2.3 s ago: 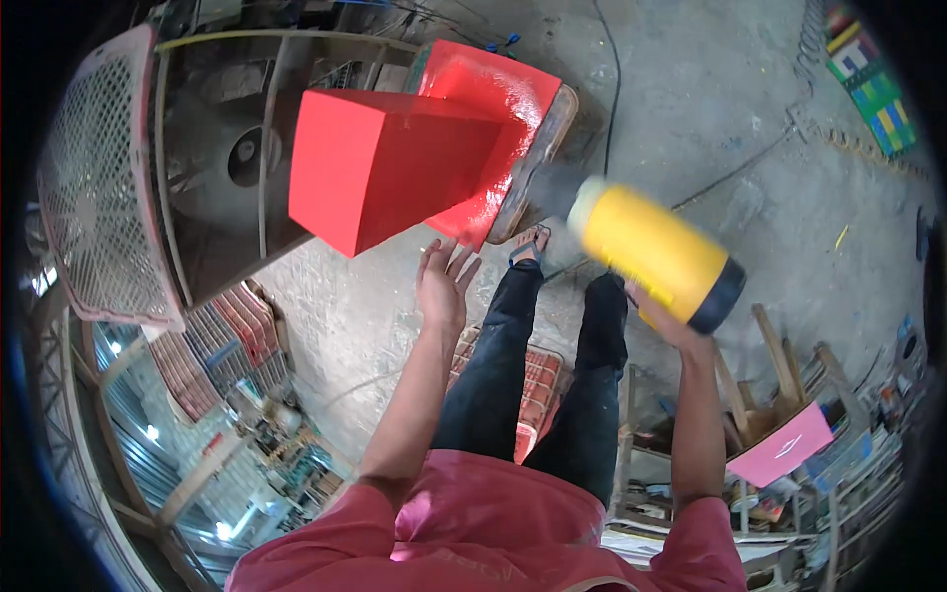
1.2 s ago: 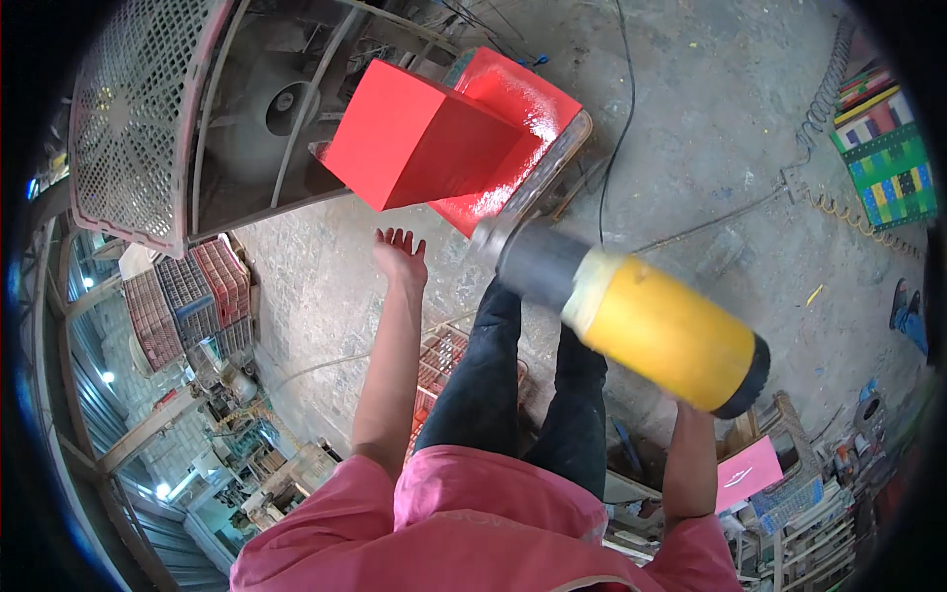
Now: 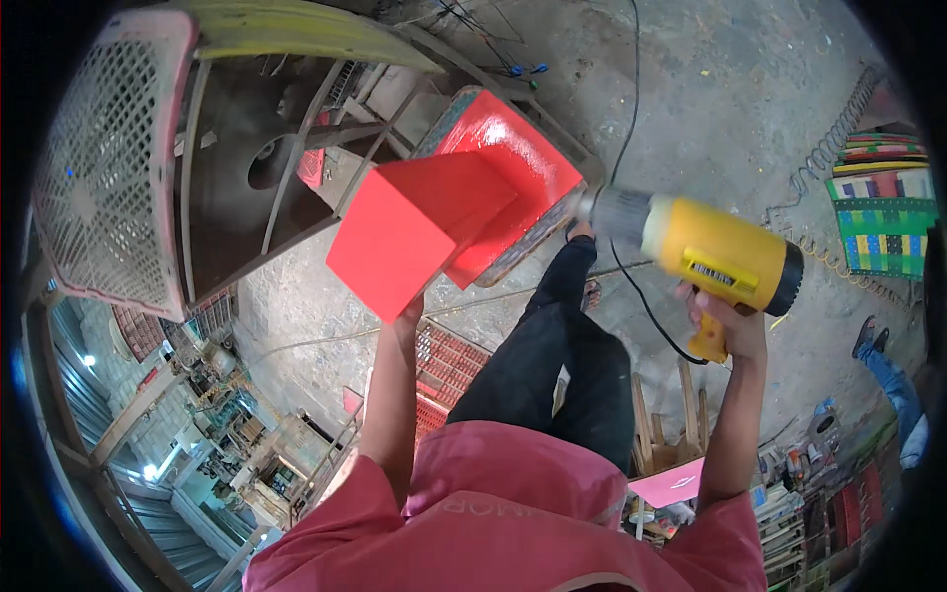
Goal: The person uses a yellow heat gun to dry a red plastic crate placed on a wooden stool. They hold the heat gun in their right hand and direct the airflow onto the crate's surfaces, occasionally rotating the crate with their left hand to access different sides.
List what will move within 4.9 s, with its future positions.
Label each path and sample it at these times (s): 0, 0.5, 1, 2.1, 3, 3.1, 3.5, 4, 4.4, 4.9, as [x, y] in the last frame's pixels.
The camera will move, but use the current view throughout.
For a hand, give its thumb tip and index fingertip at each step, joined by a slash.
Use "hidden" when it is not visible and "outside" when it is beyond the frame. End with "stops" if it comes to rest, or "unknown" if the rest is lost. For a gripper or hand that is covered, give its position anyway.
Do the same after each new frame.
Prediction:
yellow heat gun: [707, 252] [663, 195] [644, 123] [677, 137] [632, 118] [621, 97] [678, 174] [667, 199] [684, 272] [706, 277]
left hand: [378, 256]/[392, 240] [366, 282]/[382, 269] [371, 295]/[387, 282] [363, 280]/[381, 267] [365, 282]/[384, 270] [366, 282]/[384, 271] [364, 281]/[384, 270] [406, 303]/[417, 300] [544, 342]/[536, 344] [598, 379]/[560, 368]
right hand: [697, 299]/[693, 277] [677, 230]/[667, 222] [658, 164]/[647, 163] [703, 171]/[685, 163] [646, 158]/[636, 158] [631, 138]/[621, 142] [697, 211]/[688, 199] [679, 239]/[676, 233] [682, 314]/[677, 298] [691, 319]/[684, 311]

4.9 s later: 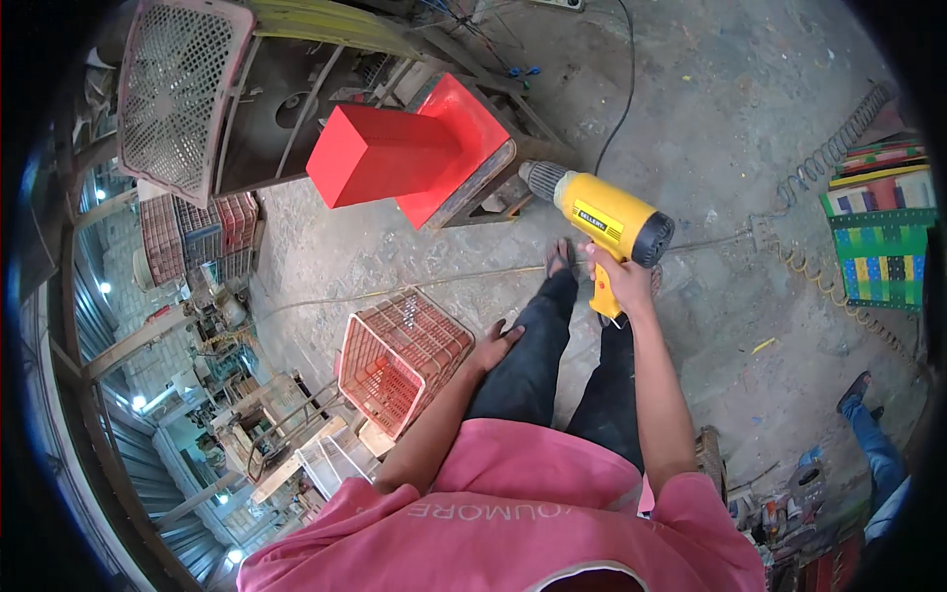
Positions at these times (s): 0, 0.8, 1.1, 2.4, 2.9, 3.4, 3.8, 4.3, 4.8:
yellow heat gun: [607, 216] [572, 210] [577, 191] [530, 270] [501, 276] [470, 303] [492, 309] [501, 233] [491, 7]
left hand: [524, 331]/[499, 324] [520, 367]/[510, 358] [510, 361]/[505, 355] [516, 364]/[524, 362] [513, 372]/[520, 369] [502, 366]/[513, 361] [500, 366]/[511, 363] [387, 277]/[402, 264] [361, 218]/[378, 206]
right hand: [589, 254]/[586, 249] [565, 251]/[552, 235] [565, 228]/[563, 216] [502, 303]/[507, 275] [508, 308]/[509, 295] [478, 331]/[480, 315] [500, 338]/[499, 320] [507, 279]/[521, 259] [504, 37]/[514, 39]

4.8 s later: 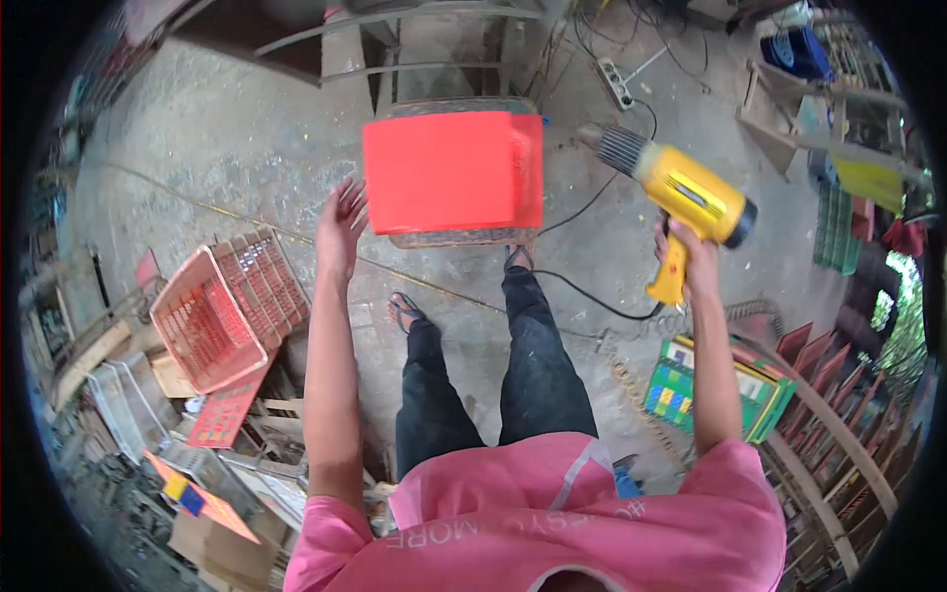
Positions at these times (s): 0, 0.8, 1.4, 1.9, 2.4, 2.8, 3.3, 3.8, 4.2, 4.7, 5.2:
yellow heat gun: [687, 191] [639, 216] [622, 186] [633, 197] [622, 184] [628, 143] [639, 162] [665, 162] [676, 187] [653, 241] [620, 281]
left hand: [334, 189]/[354, 178] [335, 184]/[340, 174] [338, 181]/[339, 169] [346, 190]/[341, 173] [342, 200]/[338, 188] [338, 194]/[336, 185] [338, 190]/[339, 178] [340, 185]/[341, 169] [330, 181]/[330, 169] [317, 188]/[325, 177] [305, 197]/[321, 192]
right hand: [671, 226]/[666, 221] [650, 248]/[644, 244] [631, 216]/[627, 217] [643, 229]/[637, 223] [635, 217]/[629, 216] [625, 181]/[616, 183] [639, 203]/[628, 205] [666, 205]/[653, 202] [692, 232]/[676, 220] [663, 279]/[655, 272] [611, 317]/[603, 307]

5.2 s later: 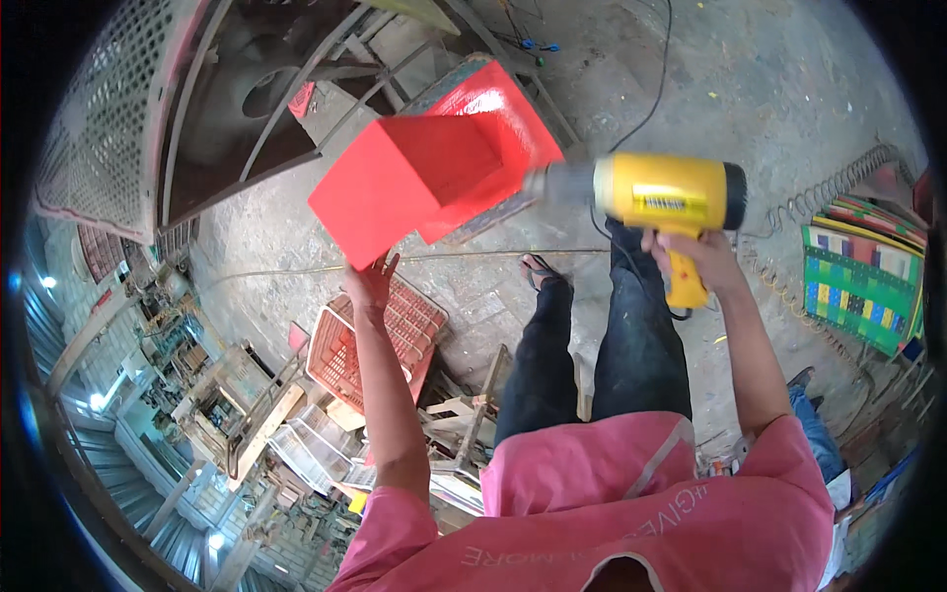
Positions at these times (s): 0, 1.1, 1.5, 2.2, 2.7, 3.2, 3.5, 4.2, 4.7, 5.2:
yellow heat gun: [658, 192] [618, 310] [610, 297] [588, 313] [526, 315] [487, 319] [532, 298] [467, 325] [465, 308] [481, 303]
left hand: [350, 247]/[368, 234] [407, 375]/[414, 368] [377, 345]/[383, 331] [340, 275]/[347, 267] [344, 280]/[338, 248] [353, 289]/[367, 229] [344, 277]/[363, 222] [331, 266]/[351, 220] stops
right hand: [663, 242]/[653, 232] [592, 345]/[587, 332] [597, 340]/[593, 327] [561, 335]/[565, 318] [505, 336]/[521, 318] [480, 346]/[517, 319] [494, 320]/[523, 306] [450, 346]/[492, 326] [462, 329]/[488, 320] [464, 327]/[497, 308]

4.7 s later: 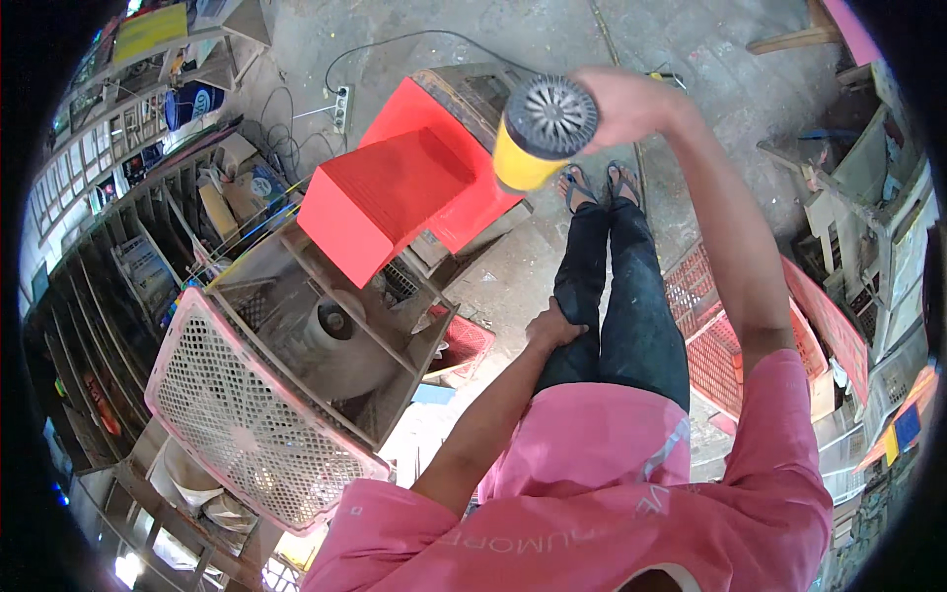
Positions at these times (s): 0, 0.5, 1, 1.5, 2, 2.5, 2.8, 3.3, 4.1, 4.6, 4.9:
yellow heat gun: [536, 141] [530, 123] [522, 110] [539, 102] [589, 156] [623, 183] [625, 214] [586, 258] [534, 323] [549, 311] [549, 315]
left hand: [586, 330]/[548, 298] [585, 330]/[549, 301] [583, 328]/[547, 298] [582, 329]/[548, 298] [581, 327]/[547, 298] [585, 328]/[549, 298] [568, 328]/[526, 295] [555, 360]/[529, 334] [551, 377]/[528, 353] stops
right hand: [574, 145]/[559, 112] [572, 142]/[545, 103] [564, 134]/[545, 108] [582, 135]/[579, 118] [622, 188]/[614, 151] [647, 218]/[651, 173] [664, 223]/[663, 179] [618, 290]/[615, 258] [555, 334]/[550, 308] [565, 324]/[566, 304] [565, 325]/[567, 309]

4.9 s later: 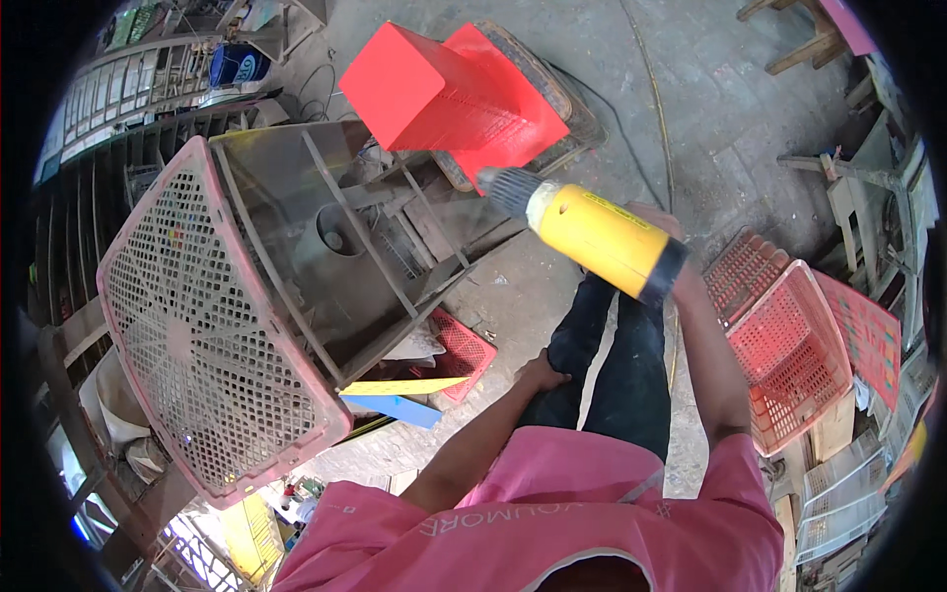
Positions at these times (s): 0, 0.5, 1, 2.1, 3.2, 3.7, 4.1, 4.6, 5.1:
yellow heat gun: [595, 235] [590, 232] [605, 202] [636, 171] [603, 31] [591, 0] outside outside outside
left hand: [570, 379]/[542, 350] [572, 375]/[545, 348] [571, 371]/[545, 344] [575, 350]/[548, 325] [614, 264]/[571, 243] [602, 236]/[562, 225] [616, 218]/[572, 213] [638, 202]/[590, 214] [652, 190]/[610, 213]
right hand: [614, 248]/[616, 230] [616, 244]/[618, 228] [636, 226]/[635, 195] [663, 201]/[662, 171] [625, 51]/[617, 49] [610, 18]/[603, 18] outside outside outside

